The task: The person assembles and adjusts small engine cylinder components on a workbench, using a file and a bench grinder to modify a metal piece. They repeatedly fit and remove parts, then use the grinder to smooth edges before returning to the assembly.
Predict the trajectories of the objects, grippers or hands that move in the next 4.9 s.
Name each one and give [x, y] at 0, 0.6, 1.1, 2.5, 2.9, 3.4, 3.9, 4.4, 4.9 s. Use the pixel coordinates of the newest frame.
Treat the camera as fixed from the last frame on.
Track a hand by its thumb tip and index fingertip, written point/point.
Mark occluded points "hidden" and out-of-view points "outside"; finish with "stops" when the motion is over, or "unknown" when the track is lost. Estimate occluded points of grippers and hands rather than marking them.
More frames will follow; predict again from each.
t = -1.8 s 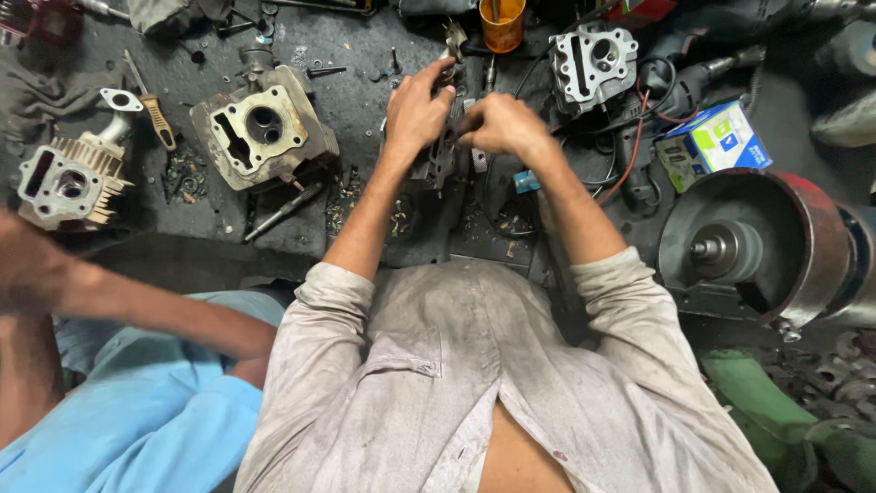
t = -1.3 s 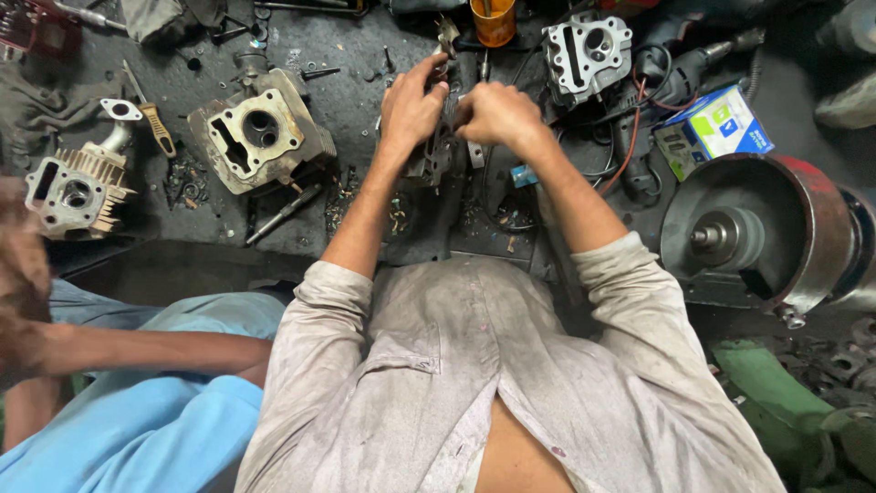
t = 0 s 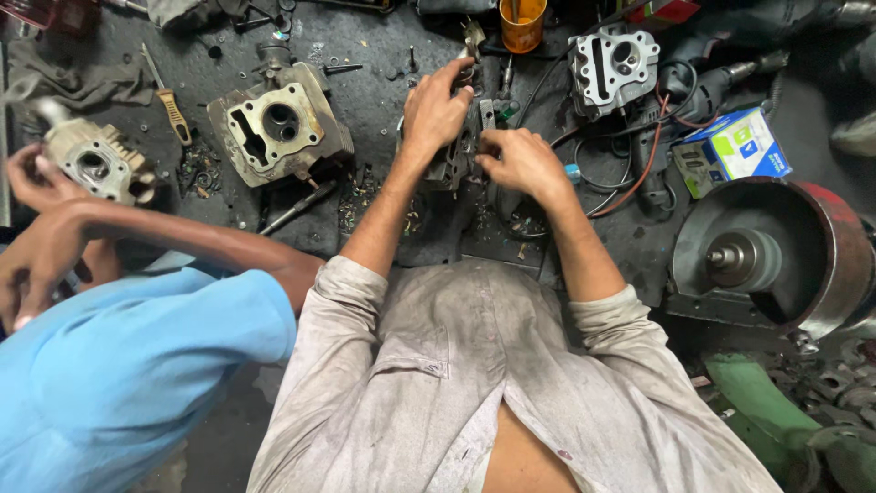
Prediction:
small scraper file with tan handle: hidden hidden hidden hidden hidden hidden hidden [477, 140] [499, 167]
right hand: [481, 155]/[488, 147] [481, 155]/[488, 145] [482, 156]/[482, 140] [479, 147]/[482, 135] [484, 144]/[481, 132] [479, 144]/[481, 133] [482, 144]/[496, 141] [481, 142]/[486, 135] [508, 132]/[515, 127]

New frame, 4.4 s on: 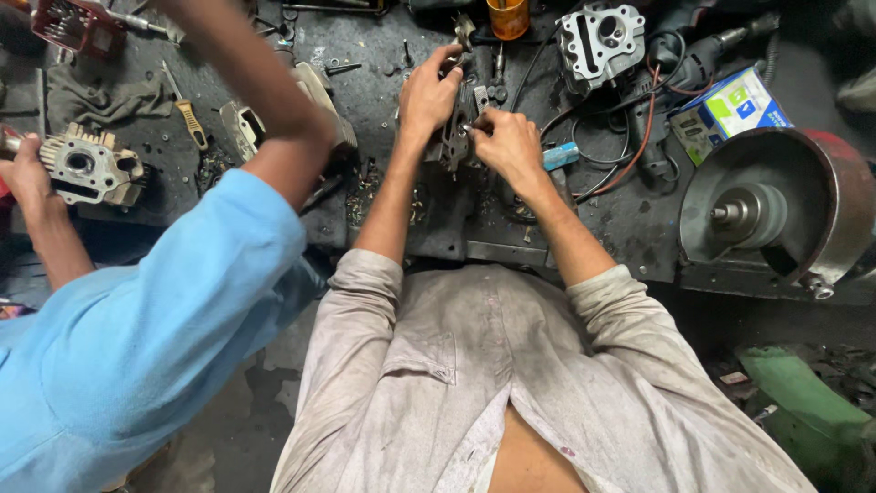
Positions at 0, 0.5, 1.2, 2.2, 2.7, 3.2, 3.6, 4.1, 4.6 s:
grey cylinder head with intake pipe: [450, 130] [446, 135] [456, 169] [464, 174] [463, 176] [479, 179] [507, 191] [533, 207] [519, 205]
small scraper file with tan handle: [469, 129] [493, 154] [524, 187] [485, 194] hidden hidden hidden [560, 224] [582, 186]
left hand: [462, 62]/[458, 35] [457, 71]/[444, 44] [443, 158]/[425, 139] [454, 172]/[436, 160] [457, 173]/[435, 164] [474, 180]/[451, 171] [503, 197]/[477, 183] [529, 215]/[498, 194] [508, 203]/[483, 190]
right hand: [474, 130]/[478, 124] [499, 117]/[506, 112] [517, 201]/[524, 180] [493, 193]/[494, 181] [485, 189]/[488, 180] [504, 196]/[507, 186] [531, 211]/[536, 199] [557, 227]/[564, 219] [586, 199]/[588, 181]

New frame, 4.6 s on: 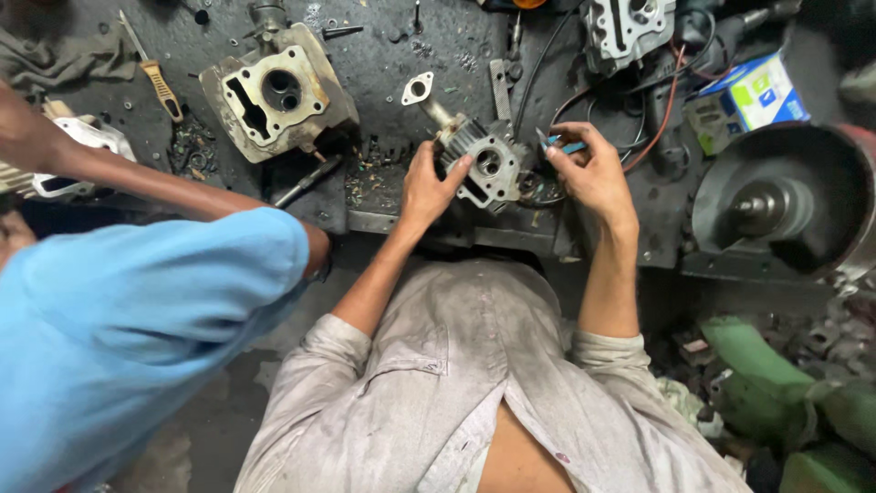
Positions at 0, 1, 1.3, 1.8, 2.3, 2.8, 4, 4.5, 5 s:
grey cylinder head with intake pipe: [480, 162] [434, 149] [424, 156] [428, 172] [456, 173] [449, 180] [468, 159] [473, 110] [465, 127]
small scraper file with tan handle: [546, 142] [511, 153] [514, 151] [520, 149] [480, 110] [424, 54] stops
small dark piece of abrasive paper: hidden hidden hidden hidden hidden [527, 159] [496, 115] hidden hidden
left hand: [469, 159]/[443, 145] [408, 135]/[395, 131] [400, 166]/[388, 165] [443, 217]/[421, 223] [448, 191]/[432, 157] [453, 225]/[415, 134] [486, 201]/[421, 131] [494, 152]/[419, 87] [454, 173]/[415, 128]
right hand: [549, 155]/[553, 136] [516, 161]/[508, 148] [522, 161]/[512, 149] [537, 124]/[515, 127] [501, 159]/[490, 145] [534, 164]/[525, 157] [500, 116]/[495, 114] [502, 85]/[500, 58] [501, 97]/[496, 81]

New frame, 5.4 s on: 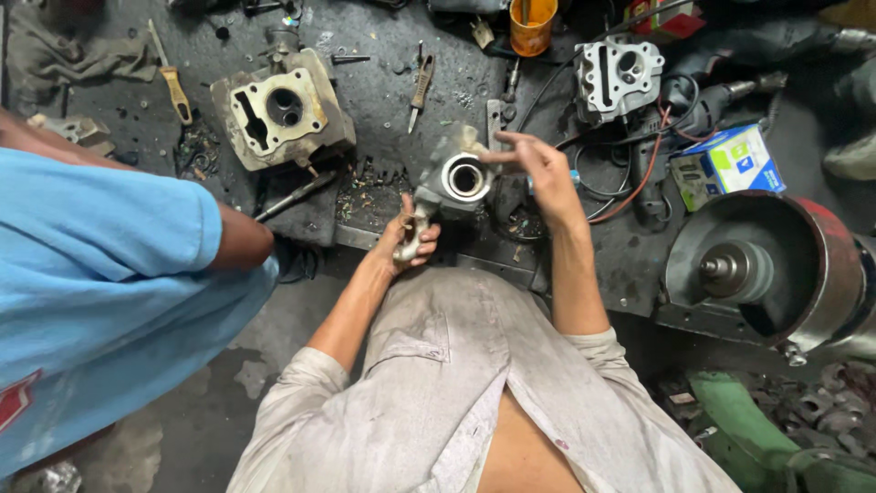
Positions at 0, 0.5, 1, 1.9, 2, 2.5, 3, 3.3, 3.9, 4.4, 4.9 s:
grey cylinder head with intake pipe: [457, 174] [449, 155] [444, 170] [469, 169] [471, 167] [475, 168] stops
left hand: [406, 189]/[438, 212] [423, 178]/[437, 192] [438, 222]/[394, 176] [418, 156]/[434, 113] [422, 170]/[437, 131] [428, 197]/[448, 142] [451, 207]/[453, 150] [451, 203]/[453, 149] [448, 205]/[452, 151] [440, 202]/[451, 151] [448, 210]/[453, 153]
right hand: [517, 145]/[497, 136] [485, 163]/[494, 144] [473, 179]/[488, 178] [462, 225]/[449, 203] [460, 223]/[452, 204] [463, 223]/[456, 209] [476, 222]/[473, 211] [473, 219]/[477, 218] [482, 222]/[475, 208] [472, 221]/[468, 217] [501, 224]/[500, 217]

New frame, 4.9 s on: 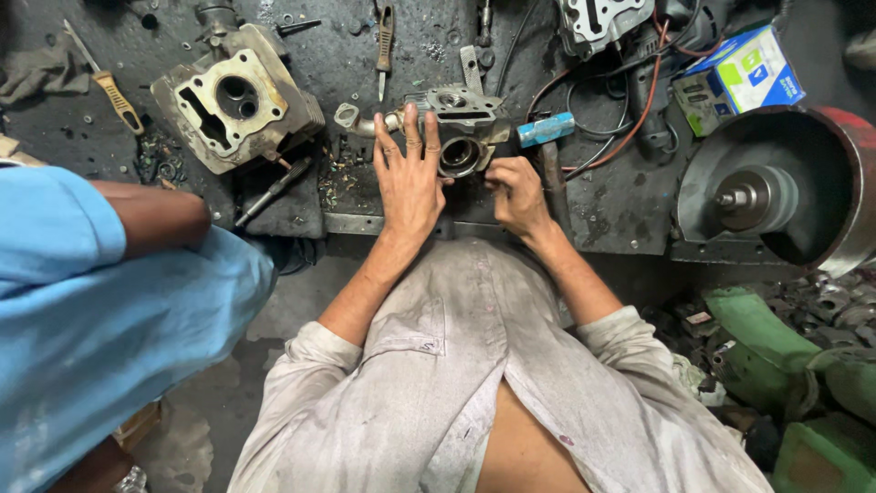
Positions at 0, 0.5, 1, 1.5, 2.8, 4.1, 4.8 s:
grey cylinder head with intake pipe: [456, 130] [458, 123] [457, 127] [458, 128] [452, 146] [446, 147] [454, 146]
small dark piece of abrasive paper: hidden hidden hidden hidden hidden [523, 138] [502, 143]
left hand: [435, 174]/[428, 112] [429, 170]/[427, 107] [431, 175]/[429, 109] [438, 177]/[434, 108] [437, 187]/[401, 153] [448, 133]/[443, 111] [450, 128]/[443, 116]
right hand: [493, 179]/[491, 172] [467, 178]/[449, 170] [499, 188]/[472, 174] [491, 181]/[465, 167] [473, 145]/[485, 112] [524, 142]/[528, 129] [500, 151]/[503, 138]

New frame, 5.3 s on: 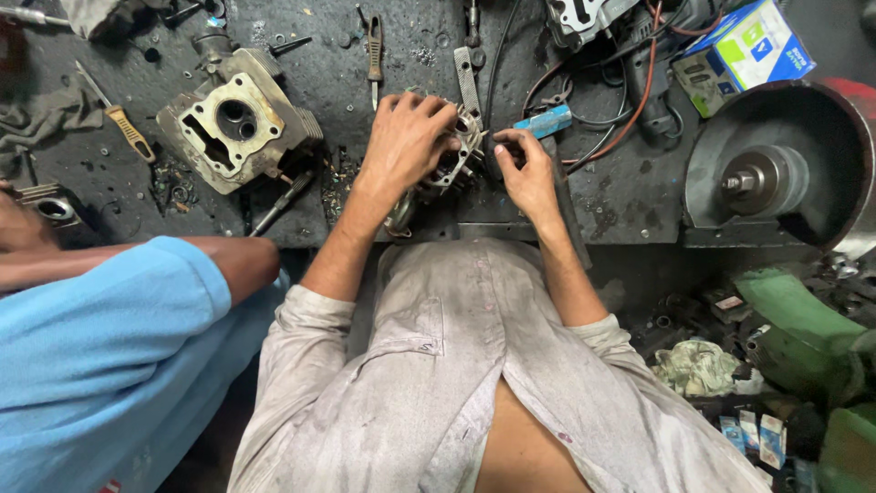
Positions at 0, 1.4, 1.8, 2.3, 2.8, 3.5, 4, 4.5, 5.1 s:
grey cylinder head with intake pipe: [449, 153] [444, 149] [445, 150] [445, 150] [427, 151] [434, 151] [459, 168] [471, 180] [472, 185]
small dark piece of abrasive paper: [498, 140] [494, 143] [500, 143] [498, 144] [495, 143] [507, 141] [518, 133] [519, 134] [508, 143]
left hand: [453, 145]/[451, 114] [443, 140]/[438, 124] [423, 129]/[428, 114] [447, 169]/[405, 101] [419, 170]/[389, 117] [428, 166]/[397, 107] [458, 223]/[486, 210] [444, 213]/[451, 197] [439, 197]/[425, 165]
right hand: [498, 148]/[499, 135] [498, 150]/[497, 141] [502, 150]/[502, 141] [500, 151]/[498, 142] [498, 146]/[496, 140] [512, 145]/[511, 136] [523, 138]/[524, 128] [520, 141]/[525, 129] [514, 148]/[513, 138]

